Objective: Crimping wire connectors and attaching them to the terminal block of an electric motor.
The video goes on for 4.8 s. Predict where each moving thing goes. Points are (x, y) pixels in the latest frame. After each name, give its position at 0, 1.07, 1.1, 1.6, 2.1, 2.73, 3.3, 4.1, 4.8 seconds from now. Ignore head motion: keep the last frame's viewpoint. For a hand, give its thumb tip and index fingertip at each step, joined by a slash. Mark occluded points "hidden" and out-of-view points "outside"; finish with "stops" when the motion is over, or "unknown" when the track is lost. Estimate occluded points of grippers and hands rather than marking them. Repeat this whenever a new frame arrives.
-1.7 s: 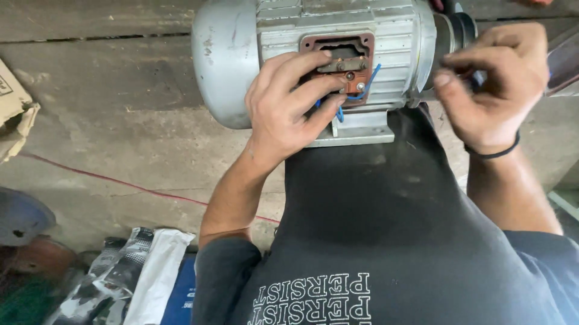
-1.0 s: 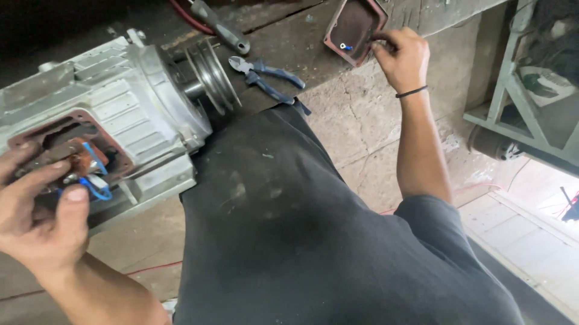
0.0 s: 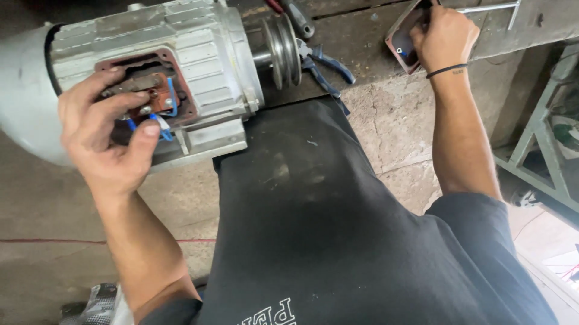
left hand: (153, 122)/(141, 99) (141, 117)/(145, 104) (143, 117)/(145, 105) (135, 114)/(134, 108) (139, 119)/(142, 110) (86, 118)/(91, 58) (91, 120)/(98, 102) (188, 160)/(169, 148) (100, 127)/(97, 93)
right hand: (419, 30)/(431, 16) (170, 106)/(168, 100) (170, 106)/(169, 99) (174, 107)/(164, 91) (266, 81)/(274, 80) (398, 136)/(355, 113) (411, 53)/(415, 46) (404, 22)/(409, 16) (233, 98)/(247, 88)

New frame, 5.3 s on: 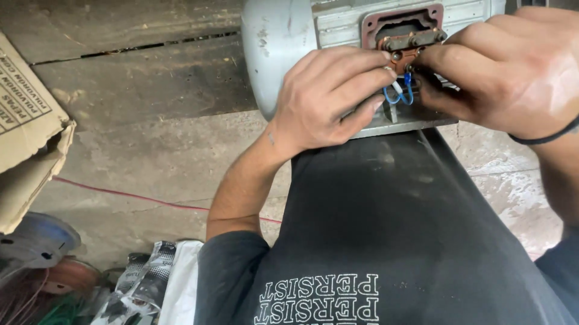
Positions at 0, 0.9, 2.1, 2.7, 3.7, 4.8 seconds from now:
orange-brown terminal block: (409, 50) (411, 58) (409, 58) (393, 57) (414, 53) (406, 56)
small metal nut: (410, 69) hidden hidden (431, 68) hidden (411, 71)
left hand: (381, 93)/(390, 74) (361, 112)/(369, 99) (358, 110)/(370, 97) (363, 108)/(374, 93) (366, 111)/(376, 100) (383, 104)/(388, 96)
right hand: (407, 69)/(428, 53) (435, 82)/(440, 58) (424, 119)/(432, 58) (438, 117)/(451, 43) (412, 71)/(458, 51) (448, 54)/(450, 90)

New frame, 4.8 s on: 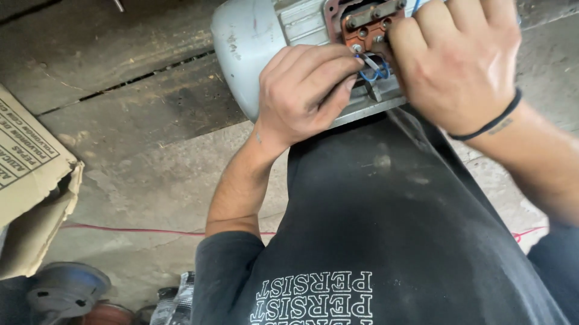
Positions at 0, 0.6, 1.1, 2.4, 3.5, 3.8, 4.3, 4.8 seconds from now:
blue lead wire: (417, 6) (417, 6) (417, 6) hidden (397, 80) (407, 80) stops
left hand: (352, 74)/(357, 66) (348, 78)/(353, 71) (357, 72)/(362, 60) (404, 85)/(403, 70) (381, 77)/(403, 74) (391, 78)/(407, 68) (386, 82)/(407, 67) (398, 78)/(405, 65)
right hand: (410, 15)/(421, 50) (389, 19)/(407, 50) (442, 22)/(442, 4) outside/(492, 2) (455, 98)/(460, 51) (455, 86)/(462, 44) (440, 78)/(453, 42) (435, 71)/(445, 48)

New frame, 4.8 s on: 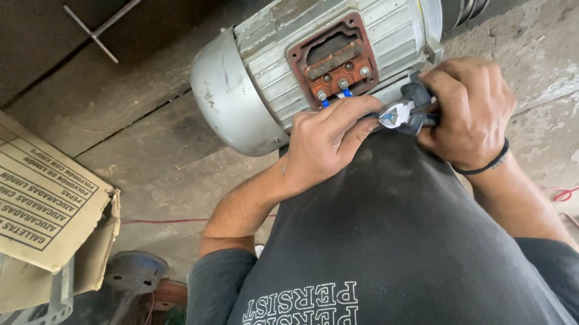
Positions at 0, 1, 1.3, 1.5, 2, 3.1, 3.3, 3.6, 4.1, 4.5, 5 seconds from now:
blue-handled cutting pliers: (412, 111) (417, 102) (435, 111) (557, 78) (477, 22) (474, 16) stops
blue lead wire: (385, 117) (384, 116) (377, 116) (372, 116) (392, 106) (390, 110) (390, 110) (390, 112) (395, 103) (401, 97) (395, 92)
left hand: (375, 119)/(380, 106) (372, 121)/(380, 107) (395, 135)/(381, 119) (396, 132)/(388, 102) (378, 111)/(388, 104) (361, 113)/(386, 105) (364, 112)/(384, 105) (363, 112)/(386, 104) (367, 110)/(388, 100) (388, 106)/(394, 88) outside
right hand: (418, 98)/(427, 72) (422, 73)/(427, 54) (448, 103)/(452, 73) (505, 106)/outside (460, 29)/outside (413, 112)/(406, 98) (403, 107)/(408, 97) (422, 102)/(428, 91) (408, 98)/(414, 112) (493, 74)/(491, 75) outside

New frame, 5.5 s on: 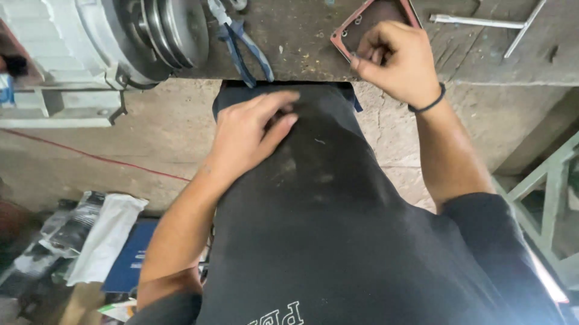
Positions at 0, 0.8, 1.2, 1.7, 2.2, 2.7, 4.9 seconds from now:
blue ring connector: (354, 56) (171, 144) (99, 103) (105, 97) (106, 97) (59, 111) (28, 90)
blue lead wire: (13, 103) (13, 103) (41, 113) (47, 106) (42, 108) (49, 111) (23, 94)
left hand: (293, 118)/(296, 95) (155, 163)/(157, 137) (44, 113)/(32, 103) (52, 105)/(38, 98) (48, 108)/(36, 99) (38, 108)/(48, 103) (18, 97)/(17, 86)
right hand: (352, 64)/(364, 57) (190, 137)/(196, 128) (93, 104)/(113, 96) (99, 97)/(120, 90) (102, 95)/(118, 92) (90, 117)/(87, 84) (87, 66)/(99, 29)

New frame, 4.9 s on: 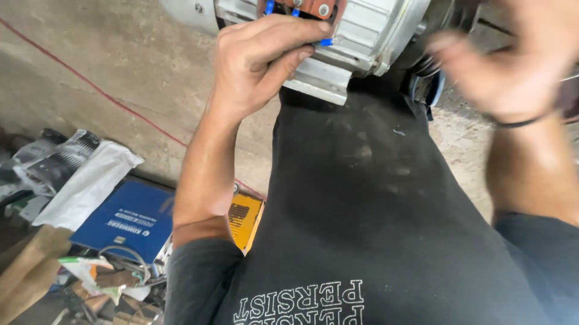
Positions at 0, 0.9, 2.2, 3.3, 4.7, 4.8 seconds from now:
red-handled crimping tool: hidden (525, 0) (530, 39) (349, 96) stops
blue ring connector: (327, 42) (335, 44) (345, 32) (323, 65) (323, 60) (323, 60)
blue lead wire: (316, 43) (321, 46) (335, 32) (315, 48) stops
left hand: (309, 44)/(321, 34) (319, 45)/(314, 40) (329, 37)/(339, 22) (302, 44)/(318, 41) stops
right hand: (401, 42)/(422, 10) (325, 48)/(329, 37) (525, 22)/(538, 39) (330, 135)/(386, 90) (336, 141)/(388, 86) (336, 141)/(387, 87)

